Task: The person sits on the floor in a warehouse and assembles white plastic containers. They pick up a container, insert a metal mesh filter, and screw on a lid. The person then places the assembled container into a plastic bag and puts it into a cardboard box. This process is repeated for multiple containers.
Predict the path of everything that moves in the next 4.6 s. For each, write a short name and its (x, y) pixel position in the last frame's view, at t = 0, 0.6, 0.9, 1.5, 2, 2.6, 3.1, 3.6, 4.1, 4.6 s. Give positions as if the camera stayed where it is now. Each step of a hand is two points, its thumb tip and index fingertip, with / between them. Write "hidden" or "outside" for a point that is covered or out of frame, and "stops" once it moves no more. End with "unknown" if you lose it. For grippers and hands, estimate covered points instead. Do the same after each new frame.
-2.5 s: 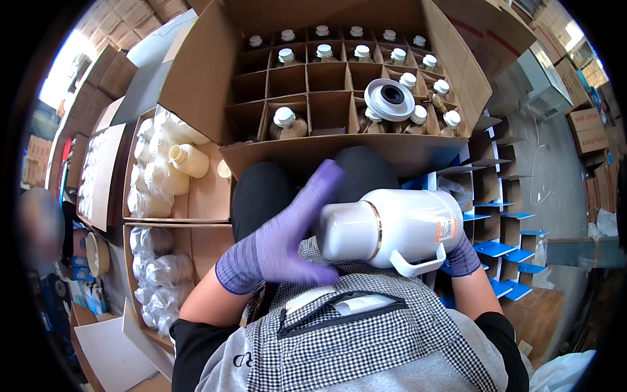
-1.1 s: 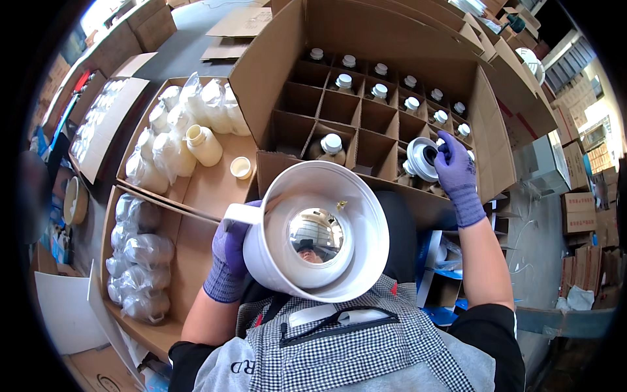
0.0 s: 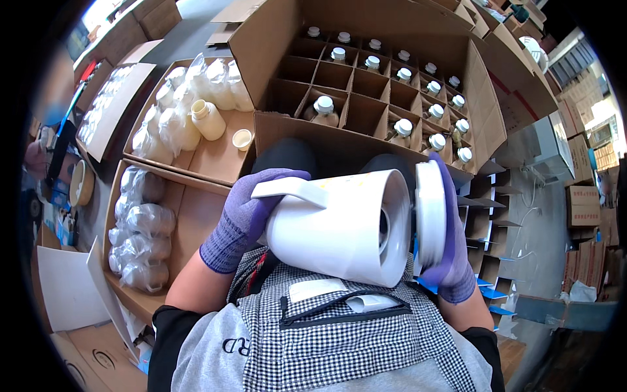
white thermos jug with handle: (335, 227) (357, 214) (364, 219) (360, 231) (369, 200) (369, 212) (369, 226) (348, 216) (339, 231) (355, 251)
white round base cap with black center: (429, 214) (424, 206) (430, 216) (428, 230) (423, 197) (433, 207) (424, 221) (392, 204) (384, 226) (410, 254)
pronged wrench with yellowish handle: (457, 138) (457, 138) (457, 138) (457, 138) hidden hidden hidden hidden (473, 167) (427, 259)
white cup-shaped lid: hidden (272, 238) hidden hidden hidden hidden (299, 236) hidden hidden hidden
left hand: (283, 182)/(304, 176) (318, 190)/(326, 181) (301, 175)/(310, 166) (307, 181)/(312, 175) (323, 180)/(329, 164) (325, 175)/(334, 170) (338, 179)/(347, 185) (317, 178)/(326, 184) (335, 180)/(348, 190) (342, 214)/(352, 213)
right hand: (418, 272)/(428, 168) (404, 276)/(395, 177) (407, 250)/(418, 155) (421, 225)/(408, 151) (434, 190)/(412, 153) (440, 204)/(413, 153) (411, 295)/(407, 172) (446, 140)/(461, 120) (456, 172)/(450, 153) (440, 264)/(429, 252)

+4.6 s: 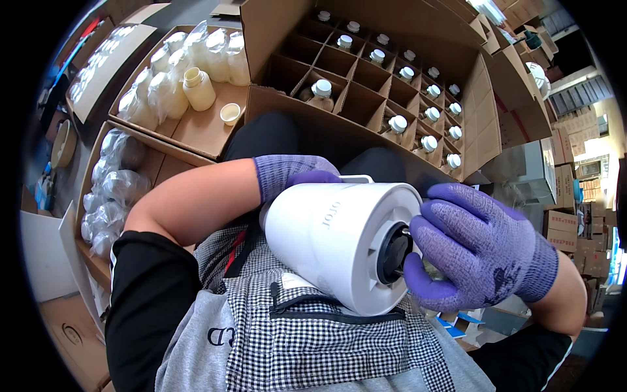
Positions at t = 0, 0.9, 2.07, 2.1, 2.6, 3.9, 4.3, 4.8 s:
white thermos jug with handle: (333, 240) (336, 251) (353, 191) (348, 185) (324, 150) (313, 151) stops
white round base cap with black center: (390, 250) (387, 270) (399, 203) (395, 192) (340, 119) (333, 135) stops
pronged wrench with yellowish handle: (423, 257) (418, 308) (417, 202) (427, 193) (450, 146) hidden (444, 138) (444, 138)
clear plastic bag: hidden hidden hidden hidden (114, 171) (96, 103) (268, 51) (311, 117)
left hand: (327, 201)/(336, 202) (333, 166)/(340, 177) (303, 151)/(309, 152) (300, 147)/(305, 147) (297, 221)/(297, 207) (102, 119)/(77, 90) (281, 90)/(276, 78) (275, 180)/(281, 168)
right hand: (427, 263)/(420, 250) (430, 289)/(418, 291) (418, 189)/(406, 195) (430, 181)/(417, 184) (443, 146)/(443, 134) (145, 115)/(154, 110) (318, 84)/(314, 71) (352, 209)/(346, 190)

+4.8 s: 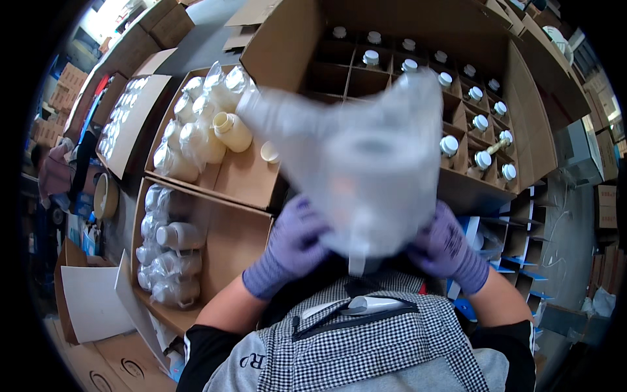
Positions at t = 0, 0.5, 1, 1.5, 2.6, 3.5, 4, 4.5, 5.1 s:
white thermos jug with handle: (368, 194) (373, 227) (546, 287) (528, 229) hidden hidden hidden hidden hidden
clear plastic bag: (358, 162) (359, 225) (546, 280) (531, 223) hidden hidden hidden hidden hidden
white thermos jug with handle: (186, 236) (186, 236) (186, 236) (186, 236) (191, 235) (264, 181) (358, 205) (409, 219) (407, 281)
white cup-shaped lid: (165, 236) hidden hidden hidden (173, 235) (292, 262) (371, 125) (364, 129) (364, 129)
white round base cap with black center: hidden hidden hidden hidden hidden (228, 161) (340, 158) (421, 161) (468, 286)
left hand: (332, 245)/(336, 231) (297, 299)/(302, 281) (275, 242)/(283, 228) (335, 255)/(342, 243) (178, 228)/(162, 236) (286, 301)/(290, 213) (373, 134)/(373, 101) (333, 194)/(330, 168) (377, 245)/(386, 222)
right hand: (414, 255)/(407, 237) (367, 262)/(341, 253) (545, 282)/(545, 265) (539, 248)/(537, 246) (496, 224)/(497, 212) (313, 212)/(316, 159) (387, 255)/(410, 191) (426, 191)/(435, 162) (467, 331)/(478, 283)

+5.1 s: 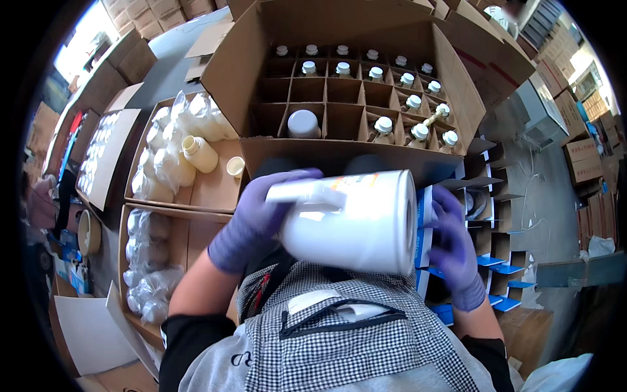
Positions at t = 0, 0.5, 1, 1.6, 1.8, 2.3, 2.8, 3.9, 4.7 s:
white thermos jug with handle: (345, 223) (331, 246) (275, 217) (211, 271) (215, 258) (186, 284) (183, 285) (197, 268) (209, 274)
white round base cap with black center: (409, 222) (388, 244) (382, 244) (336, 267) (317, 247) (289, 283) (288, 280) (299, 267) (310, 264)
left hand: (310, 195)/(320, 182) (288, 211)/(298, 203) (228, 199)/(244, 189) (248, 249)/(278, 206) (261, 196)/(291, 194) (229, 237)/(258, 255) (232, 261)/(239, 234) (250, 242)/(265, 226) (256, 243)/(272, 232)
right hand: (425, 267)/(423, 222) (388, 304)/(374, 226) (383, 266)/(384, 212) (353, 264)/(338, 224) (345, 256)/(327, 214) (324, 273)/(312, 241) (309, 265)/(306, 240) (314, 255)/(304, 232) (327, 254)/(314, 228)

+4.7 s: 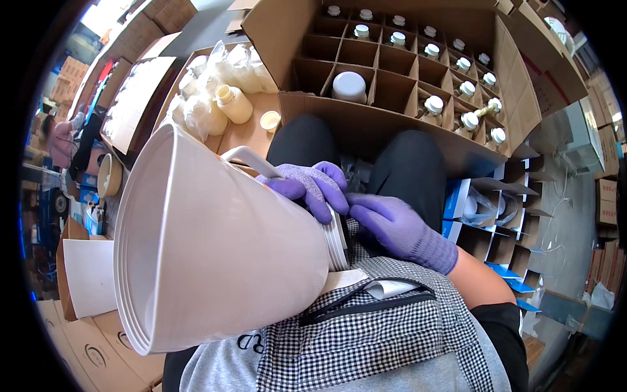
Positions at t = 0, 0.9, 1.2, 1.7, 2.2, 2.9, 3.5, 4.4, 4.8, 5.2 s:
white thermos jug with handle: (220, 240) (250, 183) (255, 173) (270, 168) (310, 212) (394, 210) (486, 227) (453, 196) (451, 198) (448, 206)
white cup-shaped lid: (349, 87) (349, 87) (349, 87) (349, 87) (349, 87) (349, 87) (349, 87) (395, 117) (402, 150) (402, 176)
white round base cap with black center: (338, 240) (475, 110) (482, 118) stops
silvery glass flask liner: (431, 111) (431, 111) (427, 110) (385, 117) (431, 180) hidden hidden hidden hidden hidden
left hand: (282, 207)/(303, 198) (273, 162)/(291, 136) (273, 168)/(292, 133) (313, 143)/(330, 135) (298, 172)/(303, 157) (352, 195)/(349, 167) (449, 272)/(453, 155) (390, 100)/(382, 90) (402, 168)/(412, 115) (388, 204)/(404, 135)
right hand: (354, 229)/(345, 197) (463, 109)/(476, 94) (422, 113)/(429, 103) (430, 143)/(421, 134) (405, 213)/(436, 156) (434, 237)/(446, 188) (460, 223)/(468, 188) (448, 212)/(455, 180) (440, 212)/(443, 182) (438, 223)/(439, 196)

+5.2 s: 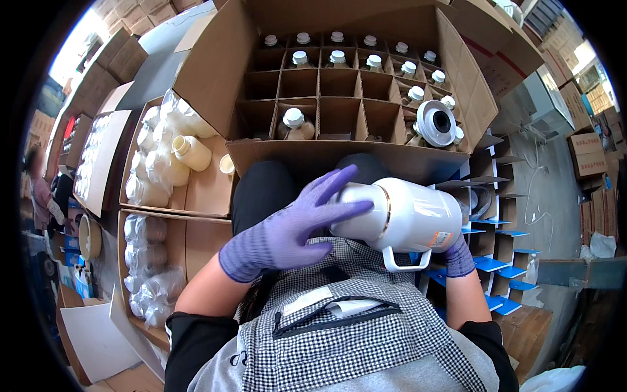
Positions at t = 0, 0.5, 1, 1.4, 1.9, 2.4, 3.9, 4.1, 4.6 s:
pronged wrench with yellowish handle: hidden hidden hidden (433, 114) (433, 114) (433, 114) (433, 114) (433, 113) (446, 212)
white thermos jug with handle: (415, 218) (369, 210) (303, 188) (307, 192) (326, 254) (330, 225) (338, 251) (340, 228) (327, 253)
white round base cap with black center: (437, 122) (437, 122) (434, 111) (422, 214) (394, 255) (394, 216) (386, 246) (383, 212) (375, 243)
left hand: (344, 247)/(348, 172) (335, 234)/(323, 174) (224, 185)/(249, 181) (237, 193)/(257, 188) (271, 227)/(293, 206) (280, 203)/(286, 189) (308, 212)/(318, 216) (303, 192)/(318, 200) (324, 215)/(339, 222)
right hand: (409, 237)/(405, 210) (382, 229)/(376, 208) (425, 115)/(438, 93) (421, 196)/(417, 182) (384, 317)/(387, 188) (385, 212)/(368, 195) (375, 296)/(369, 198) (428, 127)/(424, 94) (429, 190)/(405, 172)

